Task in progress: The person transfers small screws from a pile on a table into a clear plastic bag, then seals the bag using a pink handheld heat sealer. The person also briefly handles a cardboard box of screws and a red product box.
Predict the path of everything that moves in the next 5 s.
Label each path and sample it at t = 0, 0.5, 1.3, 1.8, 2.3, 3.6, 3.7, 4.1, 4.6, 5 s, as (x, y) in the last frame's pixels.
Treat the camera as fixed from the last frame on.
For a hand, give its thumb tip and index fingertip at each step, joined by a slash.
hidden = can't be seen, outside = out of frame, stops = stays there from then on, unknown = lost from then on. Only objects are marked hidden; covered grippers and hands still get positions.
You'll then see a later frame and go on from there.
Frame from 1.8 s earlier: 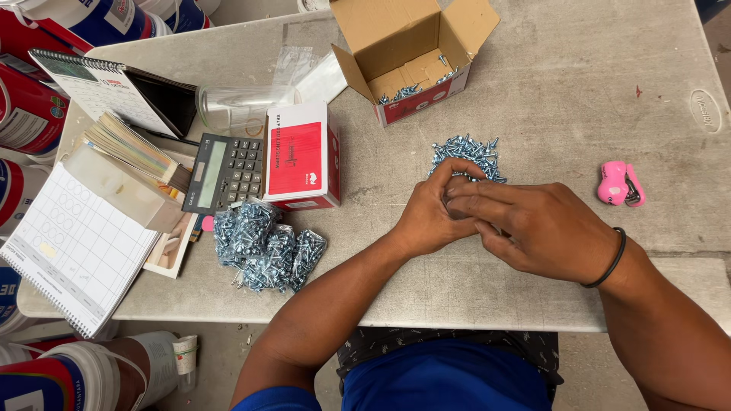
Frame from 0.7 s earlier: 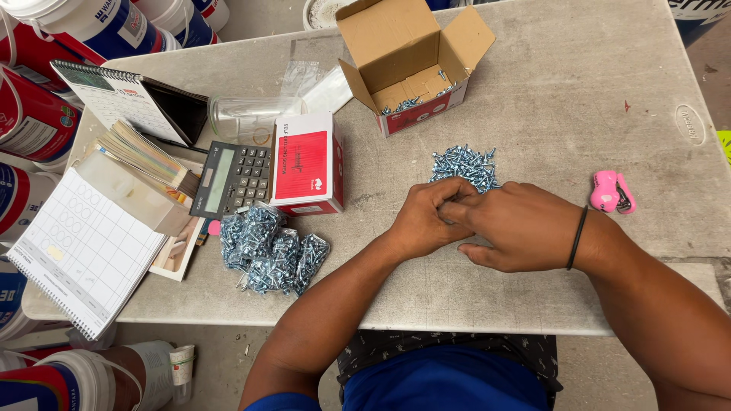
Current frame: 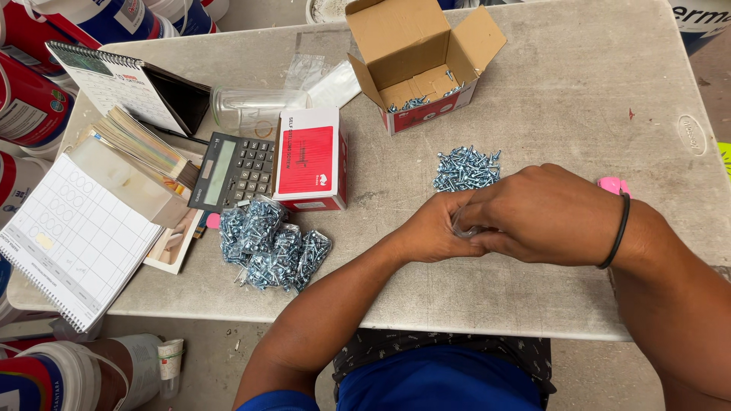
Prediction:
small clear plastic bag: (463, 224) (458, 214) (458, 211) (455, 210) (459, 212) (451, 209) (452, 206) (464, 213) (463, 210) (461, 208)
left hand: (484, 247)/(503, 213) (487, 236)/(482, 215) (496, 229)/(481, 214) (486, 231)/(482, 206) (485, 224)/(487, 186) (493, 228)/(476, 205) (493, 226)/(474, 204) (500, 223)/(485, 210) (496, 217)/(485, 205) (495, 214)/(484, 201)
right hand: (480, 243)/(468, 234) (482, 231)/(482, 228) (484, 243)/(468, 214) (476, 230)/(459, 212) (482, 222)/(477, 216) (472, 237)/(469, 221) (472, 235)/(468, 218) (526, 177)/(526, 154) (495, 195)/(492, 175) (502, 196)/(495, 180)

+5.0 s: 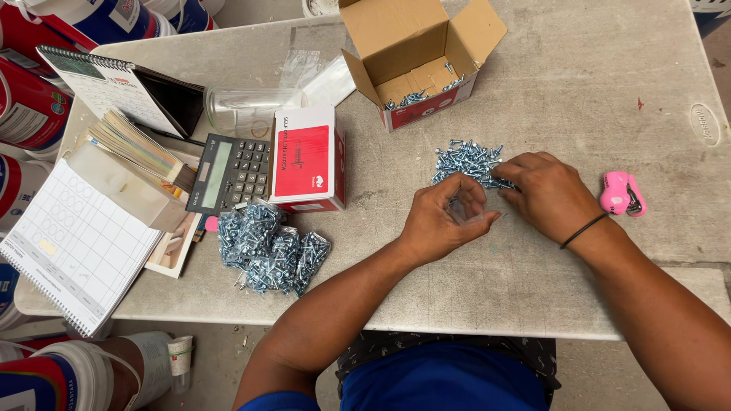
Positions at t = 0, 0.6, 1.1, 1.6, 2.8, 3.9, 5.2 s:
pinch of small silver screws: (503, 183) (513, 177) (468, 222) (487, 224) (516, 207) hidden hidden
left hand: (496, 214)/(484, 201) (501, 227)/(484, 212) (485, 231)/(482, 208) (485, 227)/(485, 208) (507, 231)/(492, 215) (500, 236)/(485, 192) (500, 223)/(494, 200)
right hand: (504, 192)/(497, 176) (517, 182)/(511, 167) (476, 227)/(458, 223) (466, 219)/(459, 209) (533, 206)/(519, 204) (493, 235)/(473, 226) (495, 189)/(493, 168)

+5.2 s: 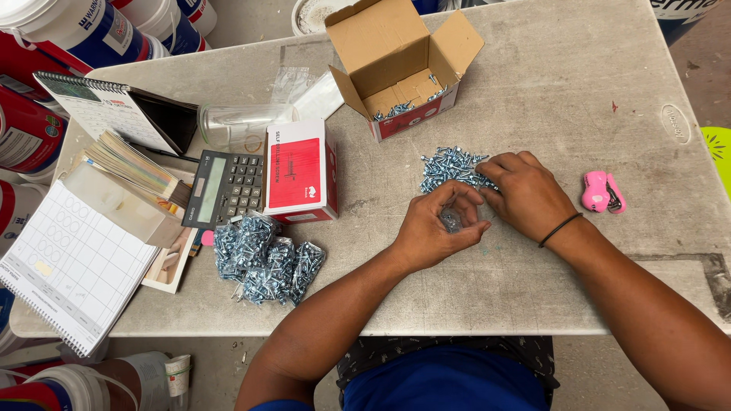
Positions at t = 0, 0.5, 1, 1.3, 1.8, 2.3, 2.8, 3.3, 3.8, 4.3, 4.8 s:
pinch of small silver screws: hidden (489, 182) (488, 182) (488, 184) (504, 177) (483, 211) (471, 217) (467, 207) hidden hidden hidden
left hand: (487, 225)/(481, 203) (487, 227)/(481, 203) (488, 224)/(483, 200) (486, 223)/(481, 200) (488, 225)/(482, 198) (490, 230)/(483, 203) (479, 232)/(472, 215) (485, 226)/(479, 203) stops
right hand: (484, 193)/(480, 172) (486, 190)/(487, 175) (492, 188)/(487, 180) (493, 187)/(492, 179) (504, 187)/(500, 175) (487, 233)/(471, 208) (472, 233)/(455, 222) (474, 218)/(455, 206) (504, 221)/(504, 168) (477, 204)/(466, 178) (485, 197)/(482, 182)

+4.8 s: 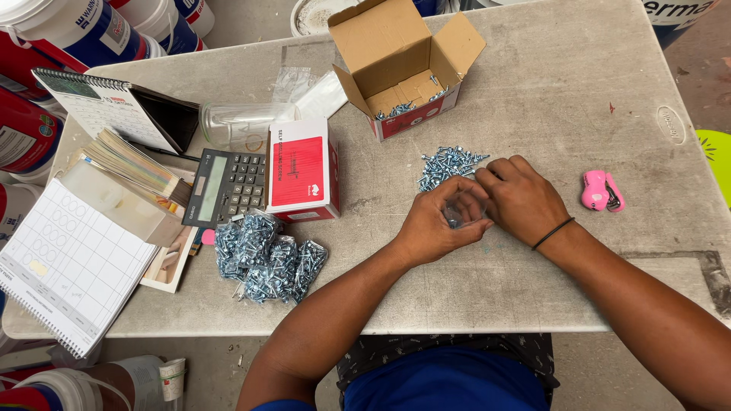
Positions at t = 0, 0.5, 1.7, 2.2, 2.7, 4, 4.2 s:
pinch of small silver screws: hidden hidden (513, 167) (457, 209) hidden hidden hidden
right hand: (486, 196)/(483, 181) (492, 192)/(492, 182) (499, 179)/(496, 167) (472, 215)/(462, 214) (464, 203)/(454, 198) (466, 204)/(460, 208) (471, 236)/(471, 213)

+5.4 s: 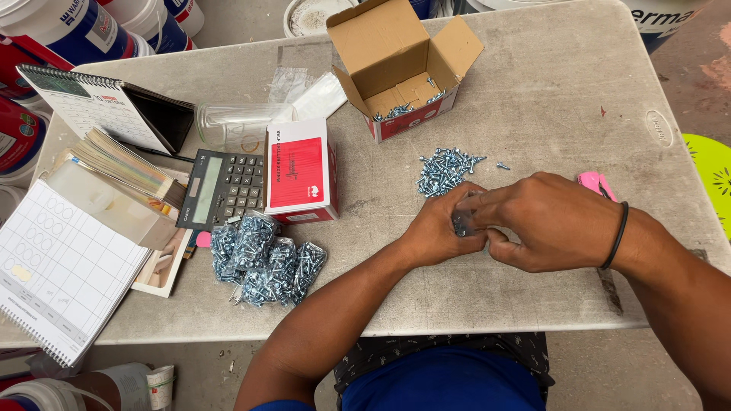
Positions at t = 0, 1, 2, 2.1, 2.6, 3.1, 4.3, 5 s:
small clear plastic bag: (463, 221) (460, 209) (455, 207) (456, 206) (460, 208) stops
pinch of small silver screws: hidden hidden (480, 176) (483, 175) (502, 178) (475, 209) (468, 188) hidden
left hand: (486, 238)/(488, 206) (486, 220)/(482, 194) (487, 217)/(478, 198) (488, 216)/(477, 198) (496, 220)/(481, 204) (494, 221)/(478, 204) (496, 225)/(486, 184) (496, 223)/(483, 201)
right hand: (495, 241)/(471, 230) (467, 192)/(459, 148) (484, 180)/(475, 170) (484, 180)/(477, 170) (505, 195)/(486, 174) (477, 218)/(458, 209) (461, 197)/(464, 181) (489, 259)/(499, 261)

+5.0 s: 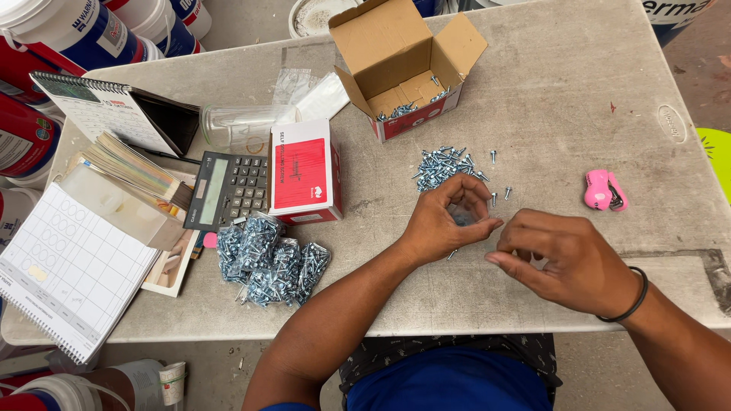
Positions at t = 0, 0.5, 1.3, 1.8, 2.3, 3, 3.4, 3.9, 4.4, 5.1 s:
pinch of small silver screws: hidden hidden hidden (463, 174) (480, 185) (507, 174) (496, 217) (476, 216) hidden hidden
left hand: (500, 224)/(486, 201) (495, 241)/(497, 210) (484, 243)/(489, 222) (484, 237)/(489, 217) (489, 234)/(490, 209) (488, 235)/(491, 212) (492, 240)/(485, 216) (490, 235)/(484, 216) (491, 235)/(488, 216) (490, 237)/(491, 217)
right hand: (491, 261)/(502, 263) (504, 240)/(505, 239) (461, 195)/(451, 153) (469, 181)/(465, 170) (481, 192)/(478, 181) (498, 179)/(491, 169) (503, 233)/(485, 214) (484, 227)/(474, 215) (478, 226)/(463, 216) (474, 217)/(466, 207)

